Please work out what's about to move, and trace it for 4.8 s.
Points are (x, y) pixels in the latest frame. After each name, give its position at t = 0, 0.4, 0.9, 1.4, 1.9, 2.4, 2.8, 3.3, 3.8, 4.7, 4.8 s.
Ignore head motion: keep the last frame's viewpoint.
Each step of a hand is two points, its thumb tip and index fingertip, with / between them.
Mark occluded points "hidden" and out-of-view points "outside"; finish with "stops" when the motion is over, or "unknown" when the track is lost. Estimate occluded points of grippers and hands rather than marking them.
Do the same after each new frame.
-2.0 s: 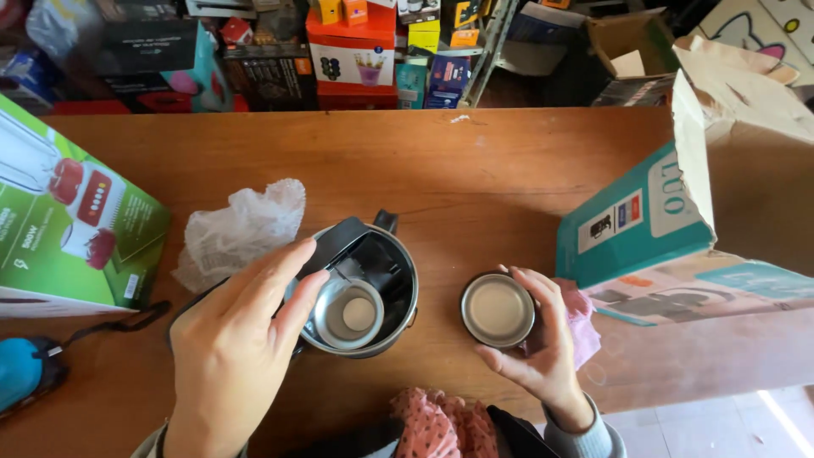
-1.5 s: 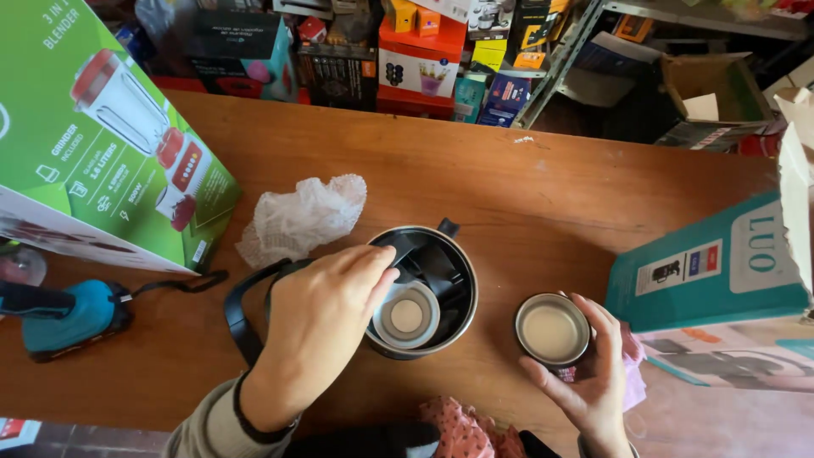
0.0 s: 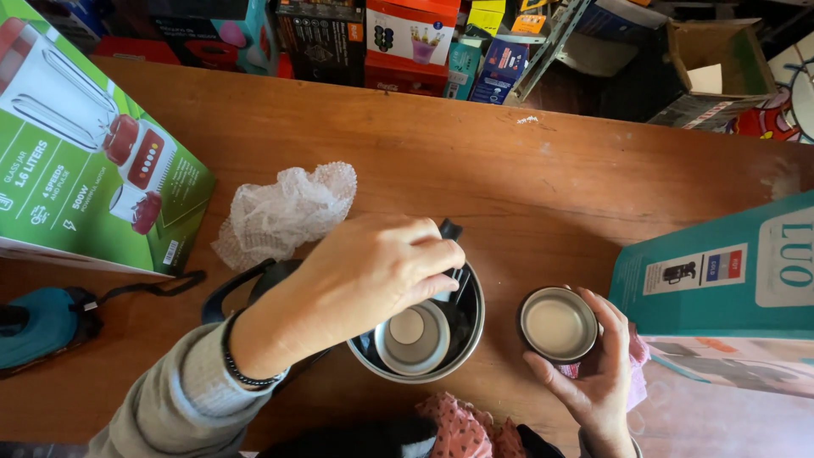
small black steel cup: (558, 326) (563, 325) (564, 346) (546, 286) (533, 273) (536, 273) stops
black plastic ring: (448, 285) (451, 283) (433, 277) (433, 277) (433, 277) (433, 281) (442, 293) (515, 282) (506, 304) (511, 311) (511, 311)
round black cup lid: hidden hidden hidden hidden (394, 338) (397, 327) (394, 328) (398, 329) (396, 329) (578, 248) (574, 254)
left hand: (452, 284)/(439, 271) (457, 293)/(448, 280) (407, 365)/(443, 308) (364, 383)/(437, 274) (421, 411)/(420, 265) (417, 367)/(399, 281) (415, 362)/(412, 280) (388, 366)/(383, 307) (393, 382)/(366, 321) (489, 373)/(461, 257) (457, 356)/(440, 275)
right hand: (529, 356)/(586, 296) (533, 358)/(594, 296) (539, 403)/(615, 319) (526, 315)/(572, 264) (518, 301)/(550, 276) (445, 305)/(456, 267) (438, 318)/(454, 287) (513, 315)/(515, 303) (505, 339)/(500, 320) (572, 290)/(575, 280) (572, 287)/(575, 276)

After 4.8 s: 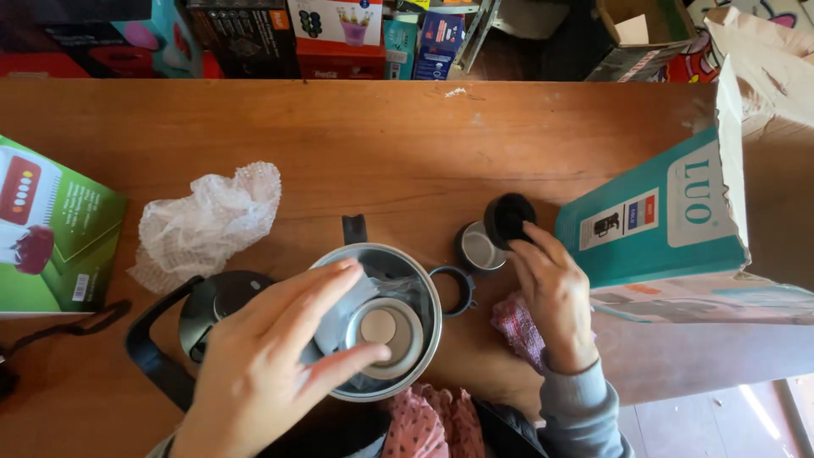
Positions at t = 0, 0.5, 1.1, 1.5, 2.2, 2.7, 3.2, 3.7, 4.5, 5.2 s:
round black cup lid: (510, 220) (522, 235) stops
steel tumbler in clear plastic bag: (383, 337) (383, 337) (387, 330) (385, 313) (386, 319) (531, 125) (434, 190) (432, 188) stops
white foam packing sheet: hidden hidden hidden hidden hidden (367, 313) (367, 313) (367, 313) (359, 314) (362, 293)
left hand: (387, 346)/(351, 267) (325, 336)/(337, 313) (336, 321)/(338, 324) (325, 302)/(314, 307) (293, 293)/(288, 288) outside/(430, 47) (417, 148)/(417, 144) (389, 155)/(402, 136) (252, 255)/(282, 235) (281, 297)/(315, 250)
right hand: (514, 253)/(515, 241) (526, 256)/(527, 242) (437, 316)/(418, 299) (429, 308)/(420, 284) (426, 314)/(421, 287) (556, 168)/(593, 175) (470, 202)/(474, 201) (465, 215)/(483, 182) (372, 273)/(360, 280) (367, 247)/(334, 224)

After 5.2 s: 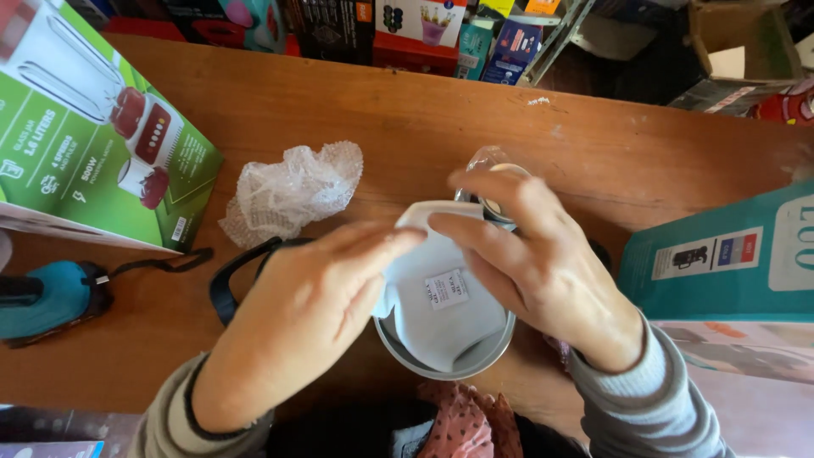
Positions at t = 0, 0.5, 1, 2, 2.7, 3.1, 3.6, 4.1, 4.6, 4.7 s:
white foam packing sheet: (439, 286) (418, 246) (451, 289) (430, 344) (433, 301) (431, 301) (430, 295) (433, 330) (423, 295) (419, 291)
left hand: (378, 274)/(416, 238) (311, 197)/(377, 168) (383, 277)/(400, 230) (422, 305)/(416, 311) (408, 379)/(383, 345) (398, 365)/(387, 353) (406, 367)/(391, 359) (403, 355)/(403, 350) (420, 355)/(406, 364) (422, 359)/(410, 364)
right hand: (465, 243)/(441, 217) (489, 377)/(484, 316) (534, 379)/(517, 343) (473, 341)/(480, 358) (439, 347)/(444, 343) (433, 347)/(441, 336) (443, 345)/(445, 336) (440, 292)/(429, 286) (420, 335)/(426, 332) (422, 345)/(420, 331)

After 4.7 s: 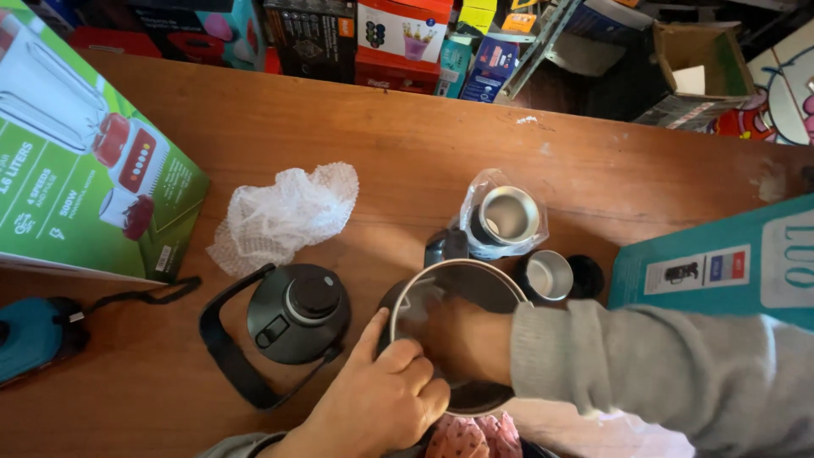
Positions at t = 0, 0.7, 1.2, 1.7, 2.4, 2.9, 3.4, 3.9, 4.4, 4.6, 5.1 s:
steel tumbler in clear plastic bag: (505, 216) (505, 216) (509, 221) (578, 234) (523, 348) (483, 334) (564, 322) outside (700, 314) (664, 275) (635, 266)
white foam packing sheet: (420, 312) (449, 346) stops
large black steel jug with handle: (458, 336) (458, 332) (470, 348) stops
left hand: (435, 388)/(422, 394) (435, 393)/(419, 396) (451, 420)/(435, 396) (422, 402)/(411, 386) (438, 415)/(419, 352) (467, 375)/(473, 351) (478, 393)/(455, 323) (517, 420)/(530, 364) (586, 389)/(577, 332) (572, 338)/(547, 275) (561, 309)/(536, 244)
right hand: (427, 368)/(423, 353) (539, 282)/(537, 232) (482, 269)/(520, 234) (547, 267)/(629, 253) (514, 414)/(568, 358) (472, 385)/(508, 341) (561, 362)/(613, 339) (692, 395)/outside (627, 341)/(721, 338) (604, 316)/(682, 293) (586, 310)/(649, 279)

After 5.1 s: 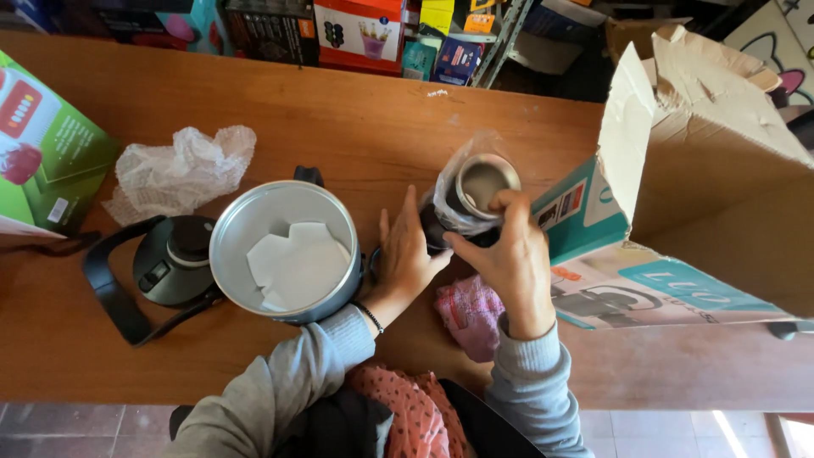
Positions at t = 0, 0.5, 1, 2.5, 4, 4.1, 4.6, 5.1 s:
small black steel cup: (435, 229) (431, 317) (53, 375) (280, 211) (241, 203) (234, 202) (272, 221) (279, 220)
steel tumbler in clear plastic bag: (478, 191) (561, 209) (303, 225) (290, 270) stops
left hand: (449, 254)/(413, 186) (437, 365)/(430, 262) (84, 429)/(3, 287) (253, 246)/(305, 182) (307, 326)/(277, 307) (308, 324)/(279, 307) (311, 317)/(273, 304) (315, 314)/(281, 299)
right hand: (447, 241)/(497, 206) (478, 270)/(603, 259) (317, 291)/(336, 233) (293, 312)/(310, 302) (278, 235)/(255, 212) (269, 229)/(247, 217) (399, 164)/(393, 125) (467, 238)/(479, 215)

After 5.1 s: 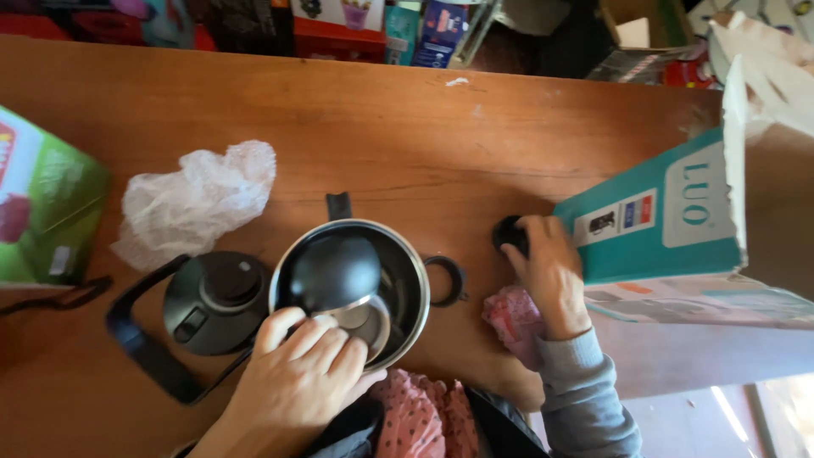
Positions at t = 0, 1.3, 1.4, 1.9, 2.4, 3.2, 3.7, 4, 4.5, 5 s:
small black steel cup: (334, 271) (345, 266) (346, 266) (335, 270) (344, 267) (359, 262) (349, 255) (351, 240) (348, 247) (333, 286)
black plastic ring: (441, 281) (441, 281) (441, 281) (441, 281) (441, 281) (441, 281) (441, 281) (441, 281) (463, 257) (396, 245)
round black cup lid: (513, 237) (469, 287) (465, 286) (442, 294) (411, 282) (516, 285) (501, 238) (501, 231) stops
left hand: (388, 371)/(350, 360) (356, 305)/(375, 288) (354, 305)/(376, 288) (386, 335)/(382, 265) (373, 284)/(396, 229) (357, 295)/(376, 244) (341, 287)/(359, 249) (352, 256)/(365, 233) (357, 284)/(363, 244) (322, 325)/(322, 303)
right hand: (507, 250)/(519, 226) (489, 306)/(482, 243) (483, 298)/(487, 240) (459, 250)/(430, 243) (410, 346)/(433, 272) (517, 291)/(566, 298) (511, 242)/(530, 221) (497, 237)/(510, 219) (481, 261)/(487, 238) (399, 267)/(440, 259)

